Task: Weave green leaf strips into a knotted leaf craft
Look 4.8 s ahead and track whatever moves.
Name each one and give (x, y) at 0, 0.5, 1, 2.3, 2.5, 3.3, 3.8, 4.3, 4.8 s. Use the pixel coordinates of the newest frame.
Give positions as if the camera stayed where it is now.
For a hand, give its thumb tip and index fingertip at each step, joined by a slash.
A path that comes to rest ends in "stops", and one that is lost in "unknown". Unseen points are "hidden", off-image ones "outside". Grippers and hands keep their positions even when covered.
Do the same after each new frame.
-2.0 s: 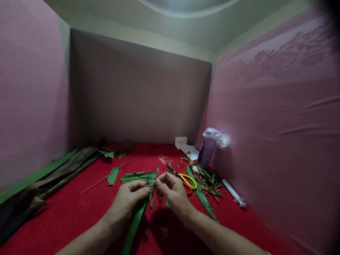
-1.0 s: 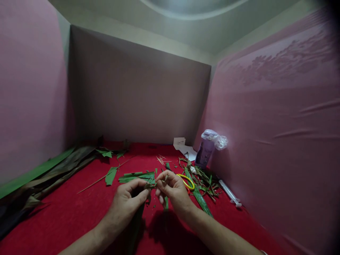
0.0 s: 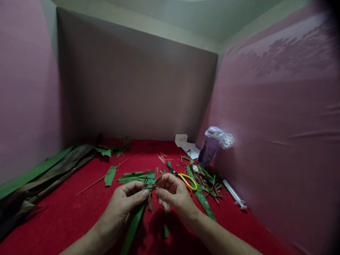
knotted green leaf craft: (149, 189) (150, 193) (151, 193) (153, 197) (154, 198) (156, 205) (157, 212) (158, 219) (158, 219)
left hand: (151, 191)/(151, 191) (151, 197)/(155, 195) (154, 193)/(154, 195) (156, 198)/(156, 200) (156, 200)/(157, 202) (158, 212)/(156, 200) (158, 223)/(160, 216) (160, 233)/(166, 218) (160, 234)/(164, 220)
right hand: (156, 190)/(158, 187) (152, 193)/(157, 194) (155, 192)/(158, 190) (157, 192)/(158, 194) (157, 192)/(158, 193) (158, 193)/(158, 193) (161, 197)/(159, 197) (161, 199)/(159, 199) (164, 198)/(160, 199)

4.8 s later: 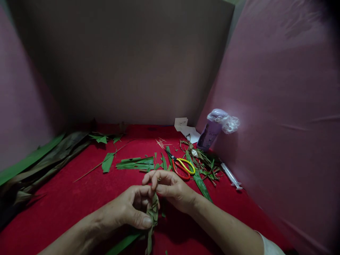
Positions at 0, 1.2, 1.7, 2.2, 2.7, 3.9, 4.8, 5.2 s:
knotted green leaf craft: (152, 211) (149, 184) (148, 183) (151, 187) (150, 190) (149, 189) (146, 187) (146, 188)
left hand: (154, 227)/(159, 210) (143, 191)/(150, 191) (144, 189)/(148, 189) (147, 194)/(152, 191) (147, 193)/(155, 193) (147, 192)/(153, 193) (143, 188)/(151, 191) (143, 189)/(152, 190)
right hand: (158, 191)/(155, 190) (151, 188)/(153, 187) (154, 184)/(151, 186) (160, 182)/(155, 181) (158, 187)/(151, 187) (154, 185)/(153, 184) (154, 184)/(152, 181) (151, 185)/(149, 186)

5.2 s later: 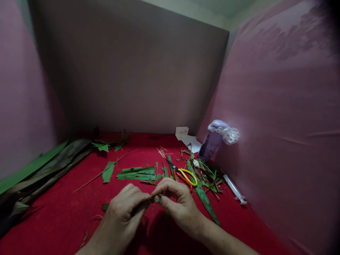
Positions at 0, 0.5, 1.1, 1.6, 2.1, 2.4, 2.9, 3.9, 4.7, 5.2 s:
knotted green leaf craft: (149, 200) (150, 202) (149, 201) (153, 208) (154, 207) (153, 206) (152, 212) (146, 213) (147, 205) (148, 205)
left hand: (146, 202)/(155, 203) (148, 205)/(154, 207) (146, 203)/(152, 204) (151, 212)/(155, 219) (155, 212)/(154, 223) (154, 207)/(155, 220) (153, 218)/(154, 215) (147, 212)/(147, 211) (147, 203)/(144, 201) (149, 203)/(147, 202)
right hand: (155, 198)/(152, 198) (158, 194)/(156, 192) (158, 193)/(155, 190) (158, 193)/(154, 192) (156, 196)/(153, 195) (156, 189)/(154, 188) (147, 190)/(150, 190) (152, 196)/(153, 198) (153, 200)/(155, 199) (152, 201)/(155, 204)

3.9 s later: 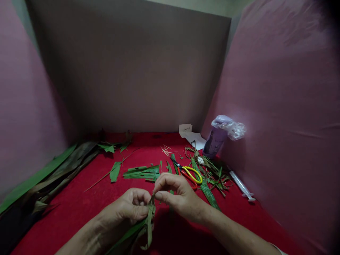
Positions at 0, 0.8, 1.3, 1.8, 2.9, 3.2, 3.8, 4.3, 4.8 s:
knotted green leaf craft: (150, 211) (151, 204) (152, 203) (153, 204) (157, 212) (158, 219) (153, 199) (150, 193) (148, 192)
left hand: (150, 211)/(151, 209) (151, 202)/(148, 199) (153, 202)/(151, 201) (155, 202)/(152, 203) (157, 216)/(154, 212) (157, 225)/(161, 212) (155, 204)/(156, 211) (148, 196)/(154, 192) (142, 203)/(150, 190)
right hand: (155, 195)/(156, 197) (156, 199)/(158, 198) (156, 200)/(159, 202) (153, 198)/(157, 200) (157, 195)/(158, 194) (156, 196)/(158, 199) (157, 192)/(155, 188) (153, 198)/(155, 199) (160, 195)/(161, 202)

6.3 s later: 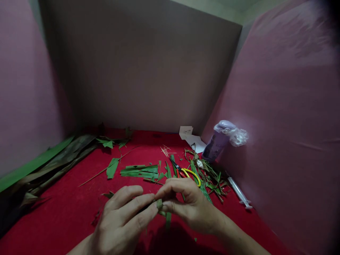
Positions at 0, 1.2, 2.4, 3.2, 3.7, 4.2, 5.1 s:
knotted green leaf craft: (158, 205) (154, 196) (152, 194) stops
left hand: (148, 213)/(158, 210) (149, 198)/(158, 200) (149, 199)/(155, 191) (150, 200)/(157, 202) (148, 198)/(156, 197) (148, 199)/(156, 201) (147, 197)/(156, 200)
right hand: (158, 207)/(157, 205) (162, 199)/(162, 204) (159, 197)/(155, 202) (155, 193)/(158, 197) (159, 196)/(157, 202) (156, 198)/(154, 189) (159, 192)/(158, 194)

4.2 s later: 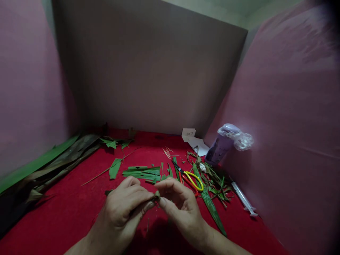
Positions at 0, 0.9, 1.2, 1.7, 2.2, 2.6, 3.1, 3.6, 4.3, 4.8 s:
knotted green leaf craft: (155, 198) (156, 196) (155, 196) (154, 196) (153, 200) (154, 202) (154, 202) (152, 203) (150, 193) (149, 192)
left hand: (150, 201)/(159, 204) (150, 199)/(159, 202) (150, 200)/(159, 202) (148, 200)/(155, 207) (150, 202)/(158, 193) (152, 206)/(161, 199) (152, 204)/(159, 202) (152, 202)/(156, 204) (152, 196)/(152, 191) (151, 194)/(151, 187)
right hand: (159, 200)/(157, 190) (163, 194)/(161, 196) (164, 195)/(162, 196) (161, 193)/(160, 194) (159, 197)/(155, 200) (160, 195)/(157, 199) (162, 199)/(157, 199) (165, 203)/(152, 197) (157, 197)/(159, 201) (154, 200)/(160, 202)

